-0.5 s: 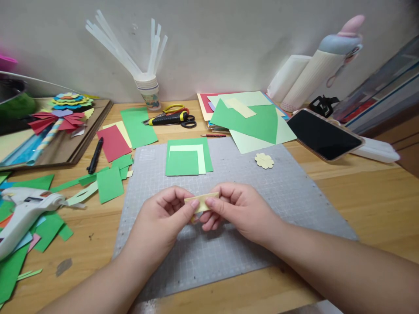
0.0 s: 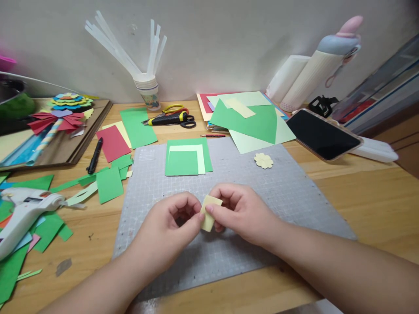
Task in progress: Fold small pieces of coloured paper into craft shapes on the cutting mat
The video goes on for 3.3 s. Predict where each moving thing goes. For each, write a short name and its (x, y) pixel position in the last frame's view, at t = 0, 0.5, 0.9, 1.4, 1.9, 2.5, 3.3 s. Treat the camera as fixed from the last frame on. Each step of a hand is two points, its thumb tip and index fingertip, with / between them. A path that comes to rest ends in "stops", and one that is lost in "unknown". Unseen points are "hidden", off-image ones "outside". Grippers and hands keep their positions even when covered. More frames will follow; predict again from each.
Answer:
small pale yellow paper square: (210, 212) (205, 204) (205, 208) (207, 211) (204, 206) (199, 201) (197, 200)
left hand: (208, 213)/(203, 223) (204, 208)/(195, 217) (205, 211)/(196, 219) (204, 212)/(197, 221) (203, 209)/(195, 217) (196, 202)/(188, 209) (196, 204)/(188, 212)
right hand: (205, 211)/(211, 214) (202, 209)/(218, 208) (202, 207)/(212, 209) (209, 202)/(222, 204) (215, 181)/(212, 201) (200, 205)/(211, 215) (204, 209)/(215, 223)

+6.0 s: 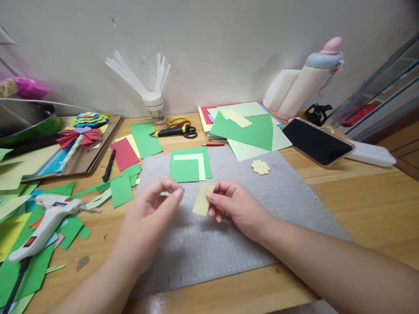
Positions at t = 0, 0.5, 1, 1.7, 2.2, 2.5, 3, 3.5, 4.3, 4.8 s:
small pale yellow paper square: (204, 199) (200, 203) (201, 207) (199, 196) (201, 204) (208, 195) (209, 193) (210, 192) (204, 209) (208, 205)
left hand: (181, 190)/(183, 187) (195, 206)/(190, 214) (195, 199)/(189, 204) (187, 198)/(183, 179) (199, 205)/(189, 214) (195, 201)/(200, 202) (202, 207)/(205, 202) (201, 207)/(204, 201) (203, 210)/(200, 215) (202, 211)/(200, 213)
right hand: (204, 194)/(209, 200) (209, 186)/(205, 199) (205, 206)/(203, 197) (208, 193)/(204, 186) (203, 200)/(200, 200) (207, 192)/(202, 196) (207, 191)/(206, 195) (209, 190)/(206, 194) (203, 207)/(203, 222) (206, 202)/(207, 210)

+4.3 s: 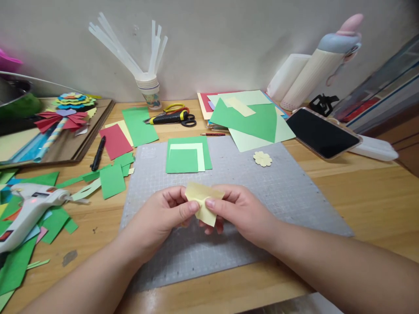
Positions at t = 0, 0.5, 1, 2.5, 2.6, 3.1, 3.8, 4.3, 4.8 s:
small pale yellow paper square: (204, 201) (208, 198) (207, 201) (209, 208) (209, 208) (210, 210) (211, 205) (208, 209) (202, 219)
left hand: (203, 203)/(199, 209) (202, 204)/(199, 206) (204, 203)/(199, 209) (209, 211)/(193, 215) (207, 211)/(192, 216) (196, 197)/(194, 217) (205, 207)/(197, 224) (202, 207)/(194, 227) (199, 198)/(198, 189)
right hand: (204, 200)/(202, 216) (206, 195)/(207, 203) (204, 201)/(205, 210) (202, 213)/(216, 217) (203, 214)/(217, 216) (207, 216)/(206, 215) (204, 208)/(205, 208) (203, 209)/(202, 210) (200, 207)/(207, 214)

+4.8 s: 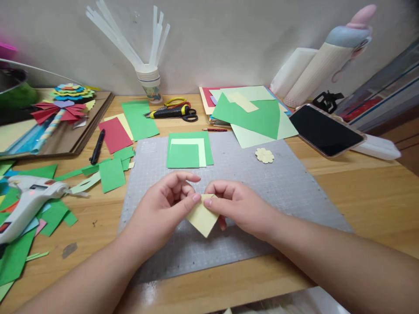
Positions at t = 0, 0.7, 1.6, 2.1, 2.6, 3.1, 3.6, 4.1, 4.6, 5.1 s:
small pale yellow paper square: (204, 214) (213, 180) (208, 193) (202, 201) (200, 204) (200, 206) (200, 211) (202, 211) (205, 207) (205, 208)
left hand: (201, 193)/(200, 184) (200, 188)/(202, 190) (206, 207)/(206, 210) (208, 203)/(197, 208) (207, 204)/(191, 206) (207, 204)/(192, 207) (208, 207)/(200, 205) (210, 209)/(201, 203) (205, 202)/(199, 209) (205, 202)/(200, 211)
right hand: (201, 201)/(209, 209) (217, 176)/(220, 185) (209, 188)/(213, 195) (203, 195)/(208, 201) (205, 198)/(204, 206) (204, 200)/(205, 208) (204, 204)/(209, 212) (204, 205)/(208, 211) (205, 201)/(210, 208) (205, 201)/(210, 209)

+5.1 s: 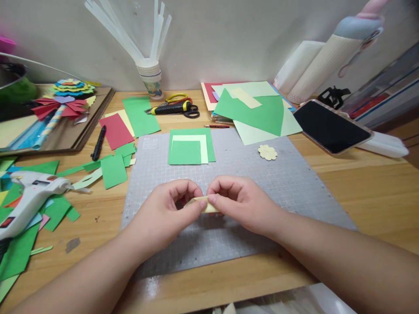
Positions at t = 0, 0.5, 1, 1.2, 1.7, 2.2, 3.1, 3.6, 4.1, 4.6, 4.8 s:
small pale yellow paper square: (207, 205) (208, 208) (209, 193) (210, 193) (213, 192) (213, 192) (210, 191) (211, 191) (211, 191) (208, 194) (207, 193)
left hand: (208, 199)/(202, 207) (209, 201)/(203, 209) (203, 192)/(198, 197) (207, 197)/(201, 203) (208, 197)/(204, 203) (208, 197)/(206, 203) (206, 195)/(201, 199) stops
right hand: (208, 198)/(212, 205) (208, 203)/(213, 208) (201, 213)/(206, 200) (203, 205)/(206, 202) (209, 202)/(210, 200) (209, 203)/(209, 200) (204, 201)/(207, 197) (204, 200)/(209, 197) (203, 200)/(208, 198) (203, 199)/(206, 203) (205, 193)/(213, 205)

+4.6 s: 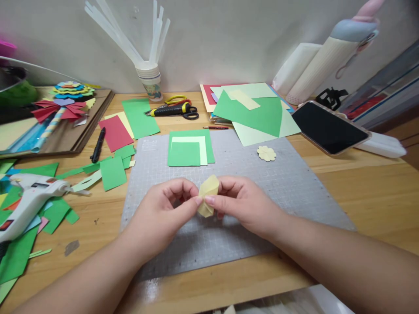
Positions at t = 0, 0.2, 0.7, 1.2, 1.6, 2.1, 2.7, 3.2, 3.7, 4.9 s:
small pale yellow paper square: (208, 195) (206, 195) (206, 196) (204, 194) (204, 192) (200, 190) (212, 203) (208, 199) (192, 179) (219, 214)
left hand: (205, 197)/(199, 205) (204, 196)/(199, 202) (202, 197)/(197, 204) (201, 193)/(196, 200) (201, 191)/(195, 197) (196, 189)/(191, 193) (211, 204)/(203, 208) (203, 197)/(199, 204) (187, 181)/(183, 187) (184, 211)/(212, 217)
right hand: (202, 201)/(205, 204) (204, 195)/(212, 207) (208, 185)/(213, 201) (202, 197)/(208, 206) (201, 201)/(198, 204) (200, 199)/(212, 207) (200, 211)/(212, 205) (213, 180)/(213, 201) (200, 199)/(212, 206) (213, 191)/(220, 227)

